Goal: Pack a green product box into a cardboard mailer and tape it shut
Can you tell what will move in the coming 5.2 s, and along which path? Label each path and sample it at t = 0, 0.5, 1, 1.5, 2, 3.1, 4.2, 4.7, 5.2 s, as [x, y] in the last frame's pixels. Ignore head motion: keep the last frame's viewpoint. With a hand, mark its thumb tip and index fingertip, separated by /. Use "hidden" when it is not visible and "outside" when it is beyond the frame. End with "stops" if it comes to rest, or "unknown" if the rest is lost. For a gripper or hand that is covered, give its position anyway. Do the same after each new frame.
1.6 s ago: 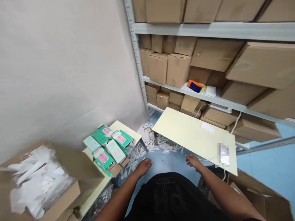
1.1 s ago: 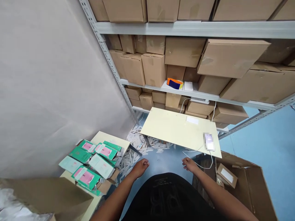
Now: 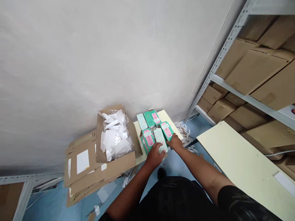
green product box: [167, 131] [186, 130] [244, 140] [273, 159] [267, 158] [266, 160] [261, 161] [264, 160] [263, 158]
pink tumbler: hidden hidden hidden hidden hidden hidden [283, 157] [272, 141] [264, 139]
left hand: [163, 151]/[163, 145] [173, 134]/[172, 133] [227, 136]/[225, 134] [251, 150]/[244, 146] [258, 158]/[260, 152] [260, 160]/[263, 158] [281, 161]/[283, 156] [261, 134]/[274, 131] [254, 133]/[266, 132]
right hand: [167, 141]/[172, 136] [190, 142]/[192, 135] [253, 154]/[250, 149] [259, 161]/[264, 156] unknown

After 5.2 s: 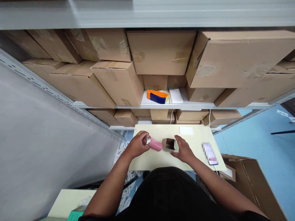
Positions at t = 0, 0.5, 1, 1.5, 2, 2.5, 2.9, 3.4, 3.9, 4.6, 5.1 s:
pink tumbler: [153, 144] [150, 148] [145, 147] [169, 141] [166, 150] [150, 172] [151, 173] [156, 169] [165, 182] [168, 132] [168, 137]
left hand: [146, 145]/[150, 136] [146, 151]/[148, 146] [137, 151]/[141, 138] [164, 140]/[157, 129] [169, 149]/[162, 140] [152, 175]/[150, 158] [156, 177]/[152, 159] [159, 174]/[157, 157] [164, 180]/[175, 175] [160, 141]/[160, 143] [161, 142]/[160, 143]
right hand: [173, 151]/[175, 136] [171, 146]/[170, 135] [167, 145]/[167, 132] [177, 153]/[175, 141] [173, 167]/[171, 152] [155, 187]/[158, 167] [152, 189]/[158, 169] [165, 171]/[166, 155] [173, 166]/[168, 151] [171, 127]/[176, 118] [166, 142]/[170, 130]

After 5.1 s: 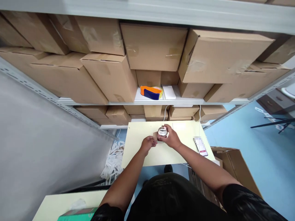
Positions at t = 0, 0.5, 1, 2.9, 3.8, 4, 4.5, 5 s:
green product box: [159, 136] [160, 139] [161, 137] [137, 124] stops
orange and blue tape dispenser: [151, 93] [151, 93] [151, 93] [151, 93] [151, 93] [164, 115] [185, 143] [185, 145]
left hand: [155, 137]/[155, 139] [156, 139]/[155, 140] [155, 138]/[156, 138] [137, 131]/[134, 123] [141, 153]/[143, 152] [143, 154]/[144, 153] [155, 159]/[155, 157] [158, 170]/[158, 167]
right hand: [161, 136]/[164, 125] [158, 141]/[162, 133] [164, 140]/[165, 133] [139, 131]/[140, 125] [155, 101]/[156, 96] [168, 125]/[169, 122] [184, 150]/[183, 149] [189, 156]/[189, 152]

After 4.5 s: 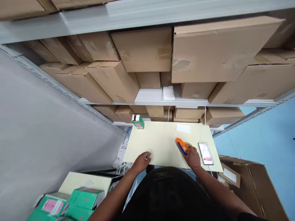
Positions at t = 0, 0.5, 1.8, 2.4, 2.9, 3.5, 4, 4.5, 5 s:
left hand: [150, 158]/[151, 156] [151, 170]/[152, 167] [139, 182]/[142, 180] [124, 197]/[125, 191] outside outside unknown
right hand: [184, 154]/[183, 152] [188, 161]/[189, 157] [166, 152]/[167, 152] [150, 155]/[151, 154] [117, 202]/[120, 197] outside outside outside outside

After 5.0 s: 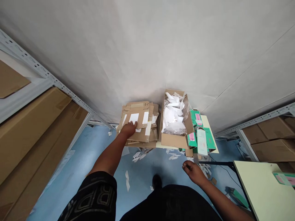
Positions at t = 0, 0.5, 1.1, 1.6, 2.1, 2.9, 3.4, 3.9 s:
cardboard mailer with white labels: [135, 119] [130, 109] [135, 113] [132, 105] [86, 105] outside outside outside
left hand: [134, 129]/[136, 122] [123, 118]/[125, 113] [130, 122]/[131, 118] [118, 120]/[118, 114] [69, 151]/[69, 149] [254, 164]/[246, 149] outside outside
right hand: [183, 166]/[185, 169] [184, 167]/[184, 169] [140, 149]/[138, 139] [140, 145]/[141, 134] [147, 161]/[145, 148] outside outside outside

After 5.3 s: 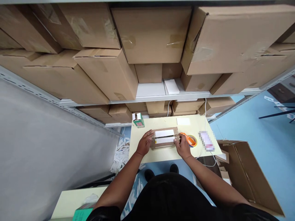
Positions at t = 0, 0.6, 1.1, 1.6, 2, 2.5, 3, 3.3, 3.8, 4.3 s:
orange and blue tape dispenser: [189, 140] [187, 140] [193, 134] [166, 136] [166, 137] [166, 136] [166, 138] [168, 137] [164, 140] [162, 139]
cardboard mailer with white labels: [165, 138] [165, 139] [165, 139] [165, 145] [165, 145] [165, 145] [165, 145] [165, 147] stops
left hand: [151, 138]/[154, 134] [155, 139]/[156, 136] [158, 141]/[161, 138] [153, 134]/[156, 137] [150, 138]/[152, 139] [144, 140]/[147, 141] unknown
right hand: [175, 140]/[178, 135] [189, 147]/[191, 146] [199, 137]/[198, 141] [167, 134]/[174, 138] [166, 134]/[175, 139] [167, 134]/[176, 138] [166, 137]/[170, 138] [168, 136]/[173, 138] [163, 139]/[167, 139] [162, 137]/[166, 136]

